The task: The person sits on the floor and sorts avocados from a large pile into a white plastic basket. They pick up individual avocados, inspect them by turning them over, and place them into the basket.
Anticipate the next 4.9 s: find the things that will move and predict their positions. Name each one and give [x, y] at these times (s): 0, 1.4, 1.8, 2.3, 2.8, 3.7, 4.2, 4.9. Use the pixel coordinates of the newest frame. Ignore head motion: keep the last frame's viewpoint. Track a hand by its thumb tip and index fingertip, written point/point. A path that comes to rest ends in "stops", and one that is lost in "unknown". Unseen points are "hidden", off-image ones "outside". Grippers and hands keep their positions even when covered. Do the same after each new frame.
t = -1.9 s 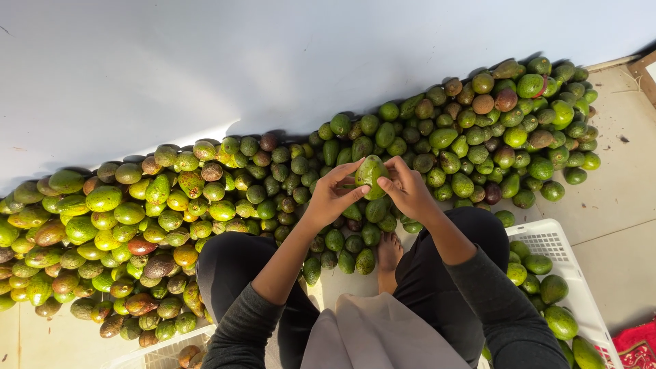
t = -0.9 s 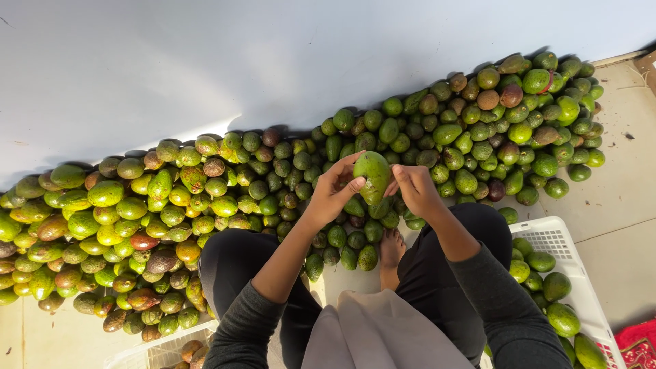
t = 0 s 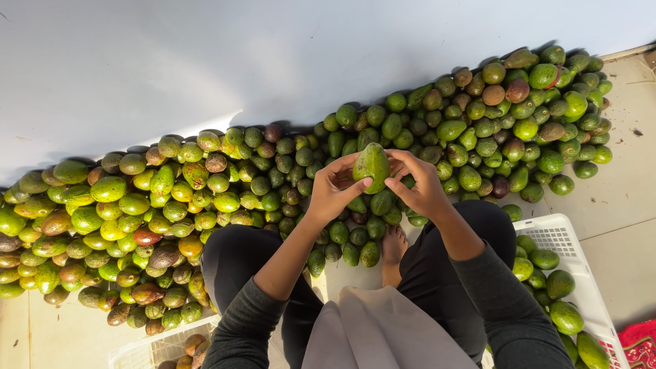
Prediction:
green avocado with dark blemishes: [371, 168] [383, 173] [384, 171] [390, 169] [375, 173] [377, 166] [380, 164] [371, 174]
left hand: [372, 179]/[365, 152] [360, 174]/[364, 165] [378, 188]/[372, 156] [378, 183]/[373, 151] [376, 190]/[366, 153] [361, 168]/[363, 152] [373, 182]/[366, 143] [352, 163]/[360, 153]
right hand: [386, 179]/[385, 153] [384, 191]/[393, 157] [397, 180]/[402, 152] [395, 181]/[400, 145] [388, 187]/[388, 152] [398, 170]/[392, 158] [389, 184]/[393, 150] [376, 187]/[371, 163]

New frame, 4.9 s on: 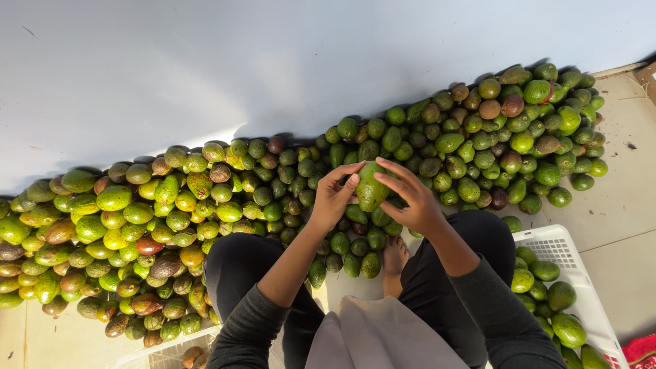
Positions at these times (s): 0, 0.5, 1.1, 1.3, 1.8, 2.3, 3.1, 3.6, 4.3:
green avocado with dark blemishes: [373, 186] [406, 170] [518, 191] [549, 243] [494, 288] [494, 288] [494, 288] [494, 288] hidden
glossy green oval avocado: hidden hidden [393, 179] [393, 179] [393, 179] [393, 179] [395, 173] [398, 160] [403, 168]
left hand: [355, 175]/[363, 165] [350, 169]/[361, 166] [346, 177]/[354, 175] [343, 176]/[350, 175] [351, 177]/[356, 178] [335, 183]/[340, 182] [345, 184]/[350, 182] [351, 175]/[356, 171] [373, 178]/[377, 169]
right hand: [379, 198]/[373, 174] [430, 176]/[401, 159] [544, 196]/[518, 170] [569, 260]/[558, 240] [532, 322]/[529, 297] [505, 252]/[495, 245] [386, 186]/[398, 174] [397, 160]/[397, 154] [408, 164]/[399, 155]

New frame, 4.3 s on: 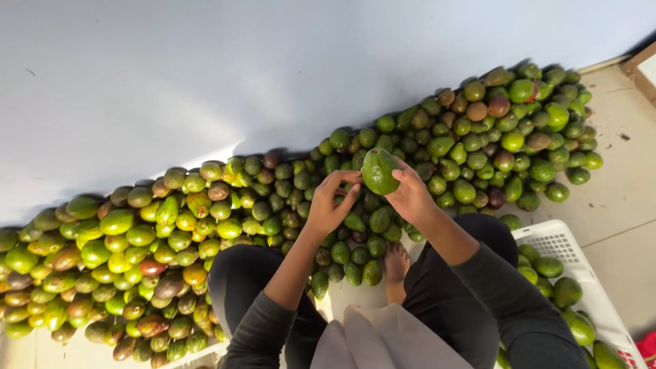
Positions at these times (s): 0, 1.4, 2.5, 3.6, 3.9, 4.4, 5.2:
glossy green oval avocado: [380, 171] [360, 187] [354, 183] [352, 187] [359, 187] [353, 182] [359, 193]
left hand: [358, 183]/[361, 175] [351, 191]/[350, 166] [357, 194]/[343, 167] [344, 185]/[349, 165] [358, 193]/[355, 161] [356, 189]/[345, 165] [371, 205]/[356, 173]
right hand: [391, 167]/[382, 160] [359, 209]/[361, 159] [371, 190]/[358, 175] [366, 201]/[356, 185] [372, 200]/[373, 167] [361, 205]/[371, 159] [386, 183]/[372, 174]

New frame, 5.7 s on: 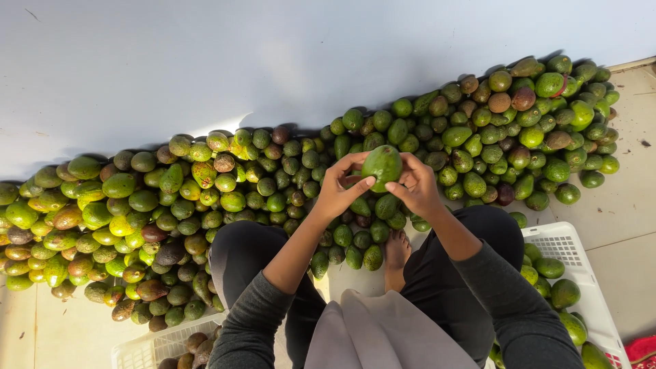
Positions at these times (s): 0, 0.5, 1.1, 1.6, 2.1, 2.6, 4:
glossy green oval avocado: [381, 168] [383, 166] [381, 168] [351, 164] [270, 220] [216, 362] outside
left hand: [375, 175]/[374, 151] [381, 185]/[368, 154] [386, 190]/[369, 148] [346, 178]/[346, 143] [281, 245]/[252, 206] [223, 361]/[212, 362] [278, 356]/[271, 360]
right hand: [388, 181]/[387, 160] [385, 179]/[386, 150] [395, 171]/[387, 154] [410, 157]/[382, 147] [372, 150]/[348, 146] [354, 152]/[341, 147] [519, 181]/[500, 169]

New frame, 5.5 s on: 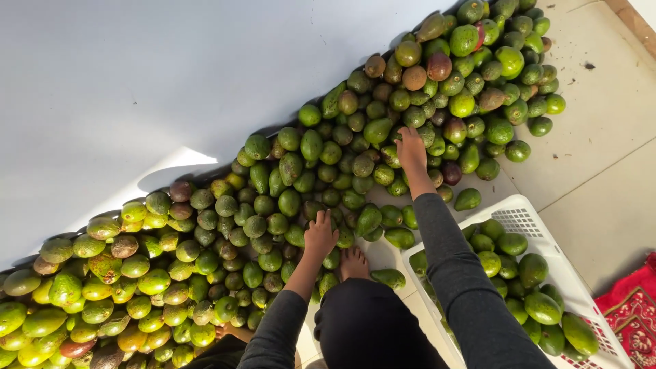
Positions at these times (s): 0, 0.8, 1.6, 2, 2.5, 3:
long-necked green avocado: hidden [388, 177] [245, 292] [261, 273] [243, 290] [243, 288]
left hand: [337, 230]/[328, 211] [363, 207]/[351, 175] [213, 314]/[208, 255] [264, 329]/[205, 267] [198, 304]/[209, 256] [224, 325]/[212, 260]
right hand: [396, 138]/[399, 131] [412, 150]/[412, 146] [274, 328]/[259, 270] [302, 255]/[285, 225] [273, 306]/[250, 253] [276, 261]/[263, 262]

